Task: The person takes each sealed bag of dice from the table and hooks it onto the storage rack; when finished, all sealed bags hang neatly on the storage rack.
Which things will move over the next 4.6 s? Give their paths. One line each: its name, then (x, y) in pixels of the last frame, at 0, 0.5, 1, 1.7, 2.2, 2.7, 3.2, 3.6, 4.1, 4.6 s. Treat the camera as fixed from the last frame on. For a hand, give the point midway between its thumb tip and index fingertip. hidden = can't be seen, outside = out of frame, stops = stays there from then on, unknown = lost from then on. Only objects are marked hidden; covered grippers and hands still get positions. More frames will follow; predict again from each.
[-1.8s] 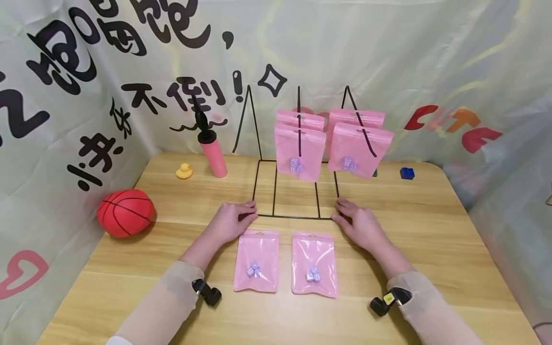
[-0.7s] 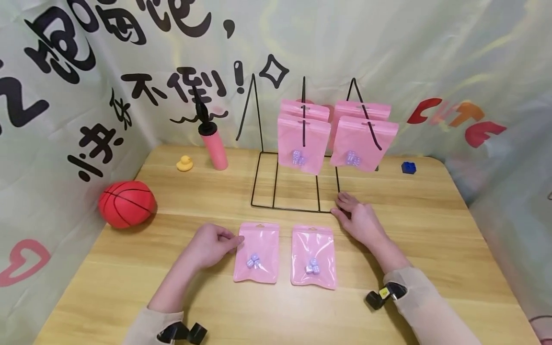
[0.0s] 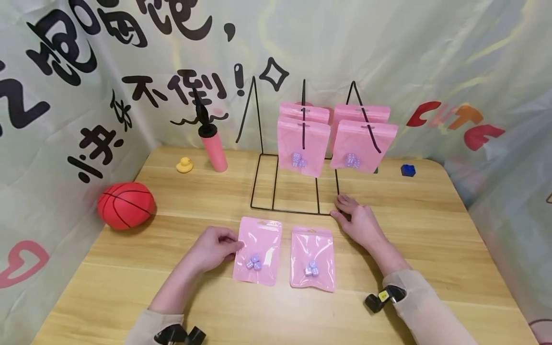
pink sealed bag of dice: (257, 251) (252, 222) (244, 199) (236, 171) (241, 154) (245, 133) (248, 129) stops
left hand: (246, 247) (239, 225) (226, 200) (219, 170) (227, 153) (232, 132) (229, 134) (236, 166) (268, 212) (291, 244)

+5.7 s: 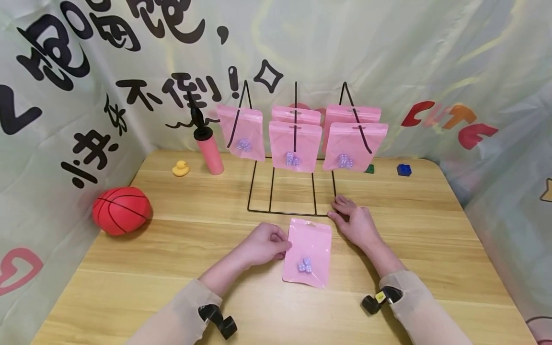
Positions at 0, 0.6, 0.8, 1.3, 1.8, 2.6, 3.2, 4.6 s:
pink sealed bag of dice: (308, 253) (300, 239) (296, 229) (279, 209) (254, 189) (231, 172) (235, 162) (238, 147)
left hand: (295, 248) (288, 234) (284, 229) (262, 210) (235, 192) (214, 175) (217, 161) (221, 145)

